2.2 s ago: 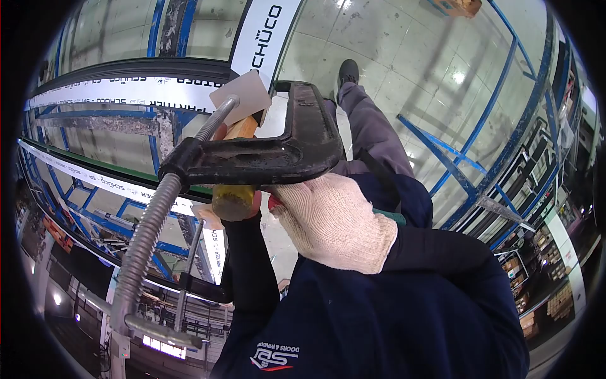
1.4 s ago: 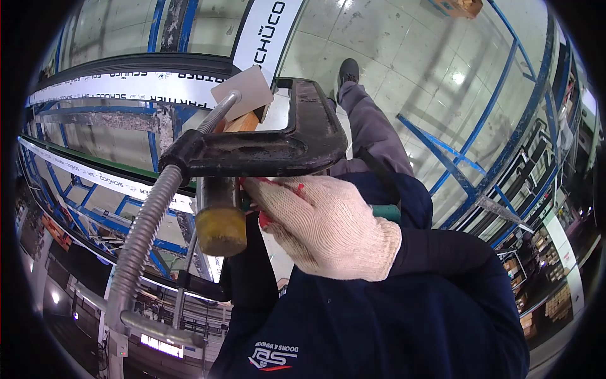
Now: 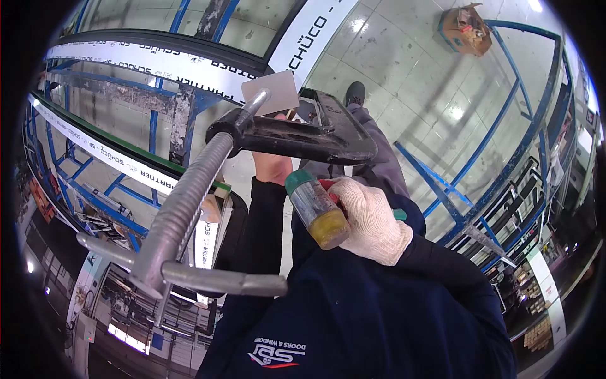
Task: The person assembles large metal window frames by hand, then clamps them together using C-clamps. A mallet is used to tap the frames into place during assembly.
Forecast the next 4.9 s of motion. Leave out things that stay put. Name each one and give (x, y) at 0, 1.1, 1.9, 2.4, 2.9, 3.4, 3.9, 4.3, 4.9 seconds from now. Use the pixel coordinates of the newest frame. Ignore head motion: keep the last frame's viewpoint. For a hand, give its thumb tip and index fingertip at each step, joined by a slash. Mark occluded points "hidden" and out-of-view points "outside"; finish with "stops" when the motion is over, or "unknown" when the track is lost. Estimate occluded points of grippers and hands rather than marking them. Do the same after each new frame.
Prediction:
mallet with yellow and green head: (317, 208) (358, 220) (418, 230) (342, 234) (270, 242) (239, 241) (228, 228) (207, 242) (202, 236)
orange wooden block: hidden (330, 225) (386, 242) (325, 243) (263, 244) (240, 232) (222, 216) (214, 222) (219, 223)
left hand: (283, 121)/(272, 107) (237, 169)/(248, 162) (220, 201)/(224, 191) (222, 203)/(226, 196) (220, 199)/(219, 197) (233, 227)/(239, 207) (226, 223)/(219, 207) (215, 227)/(212, 216) (225, 227)/(216, 218)
right hand: (329, 219)/(329, 197) (348, 242)/(359, 209) (400, 256)/(420, 226) (341, 258)/(347, 228) (279, 260)/(269, 236) (249, 255)/(233, 233) (239, 241)/(232, 224) (219, 259)/(219, 243) (213, 249)/(213, 239)

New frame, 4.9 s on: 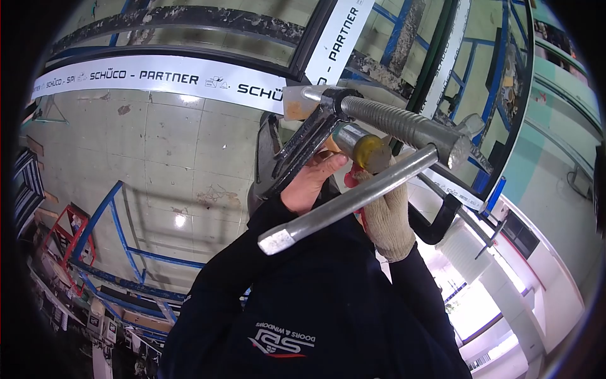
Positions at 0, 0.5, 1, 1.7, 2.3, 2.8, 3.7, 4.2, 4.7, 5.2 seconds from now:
mallet with yellow and green head: (360, 147) (357, 147) (353, 143) (396, 197) (385, 215) (378, 244) hidden hidden hidden hidden
orange wooden block: (329, 143) (327, 143) (325, 142) (376, 211) (370, 225) hidden hidden hidden hidden hidden
left hand: (340, 160)/(338, 140) (338, 151)/(344, 141) (339, 156)/(339, 136) (311, 129)/(307, 124) (318, 121)/(312, 113) (308, 136)/(302, 131) (104, 206)/(97, 197) unknown
right hand: (361, 173)/(357, 164) (358, 174)/(355, 166) (355, 171)/(353, 165) (359, 230)/(389, 197) (364, 234)/(390, 218) (360, 256)/(378, 249) (245, 192)/(254, 192) (147, 136)/(159, 134) (120, 109)/(132, 109) (112, 111)/(122, 112)

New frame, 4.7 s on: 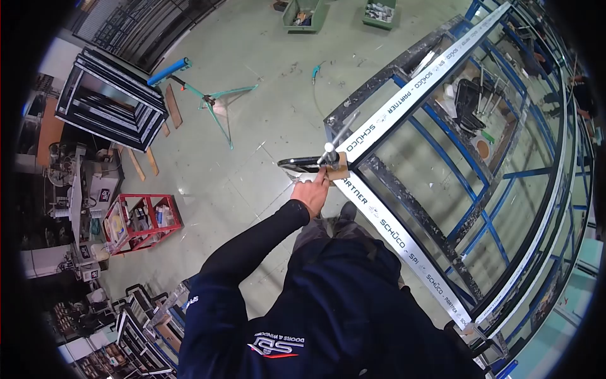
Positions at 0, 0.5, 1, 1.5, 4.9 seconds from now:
left hand: (321, 196)/(321, 181) (331, 206)/(325, 191) (296, 204)/(291, 211) (149, 91)/(167, 85) outside
right hand: (384, 271)/(388, 275) (379, 267)/(382, 273) (365, 267)/(369, 272) (316, 222)/(320, 226) (517, 12)/(514, 12)

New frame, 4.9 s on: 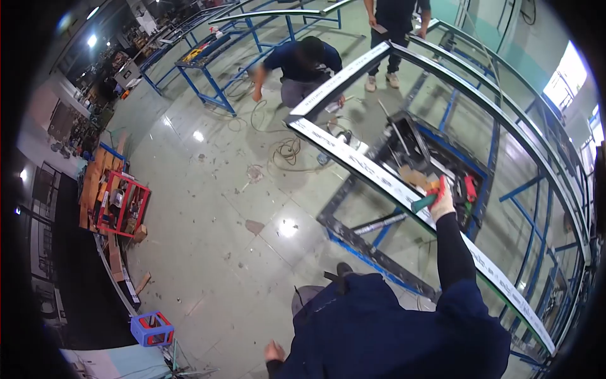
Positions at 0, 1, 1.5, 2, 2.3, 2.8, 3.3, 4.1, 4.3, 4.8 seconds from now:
mallet with yellow and green head: (436, 193) (396, 184) (394, 189) stops
orange wooden block: (432, 187) (392, 160) (394, 161) (397, 164) stops
left hand: (279, 337)/(274, 335) (290, 117)/(286, 112) (301, 116)/(299, 114) (285, 121)/(290, 121) (290, 123)/(294, 122) (300, 118)/(304, 121) (303, 111)/(306, 121) (304, 117)/(307, 112) stops
right hand: (444, 175)/(439, 182) (404, 154)/(397, 159) (407, 154)/(403, 159) (408, 157)/(405, 162) (408, 156)/(403, 160) (408, 155)/(405, 162) stops

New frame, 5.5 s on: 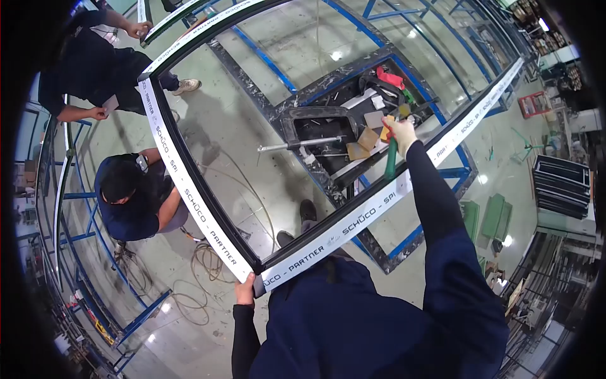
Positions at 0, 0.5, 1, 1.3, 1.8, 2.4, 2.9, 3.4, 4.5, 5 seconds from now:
mallet with yellow and green head: (393, 142) (387, 93) (388, 105) stops
brown square pad: (368, 139) (368, 139) (365, 142) (338, 162) (267, 278) hidden hidden hidden (254, 289) (249, 298)
left hand: (251, 273)/(249, 270) (253, 279)/(252, 278) (261, 281)/(256, 275) (259, 281)/(253, 274) (257, 293)/(249, 285) (311, 292)/(302, 289) (312, 283)/(307, 285) (311, 282)/(307, 284) (306, 311)/(305, 311) (288, 319)/(296, 313)
right hand: (383, 120)/(389, 124) (385, 104)/(389, 96) (361, 144)/(369, 133) (327, 179)/(331, 160) (268, 295)/(254, 278) (253, 259)/(239, 246) (262, 249)/(261, 234) (260, 250)/(259, 234) (262, 303)/(247, 294) (264, 305)/(248, 300)

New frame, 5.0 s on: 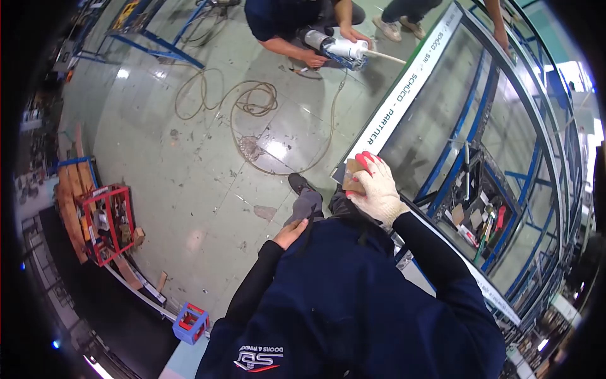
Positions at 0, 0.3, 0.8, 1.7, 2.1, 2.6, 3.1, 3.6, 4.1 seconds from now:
black C-clamp: (473, 175) (473, 175) (473, 175) (473, 175) (473, 175) (473, 170) (469, 167) (545, 257) (357, 319)
left hand: (306, 220)/(302, 222) (311, 213)/(303, 211) (354, 174)/(339, 164) (352, 173)/(340, 162) (287, 193)/(286, 190) (285, 200)/(281, 200) (274, 231)/(267, 230) (284, 208)/(280, 208) (358, 326)/(390, 315)
right hand: (353, 196)/(357, 178) (358, 196)/(363, 174) (376, 189)/(392, 169) (373, 189)/(384, 170) (415, 180)/(430, 168) (479, 178)/(489, 174) (483, 175)/(490, 172) (550, 261)/(551, 258) (348, 353)/(349, 349)

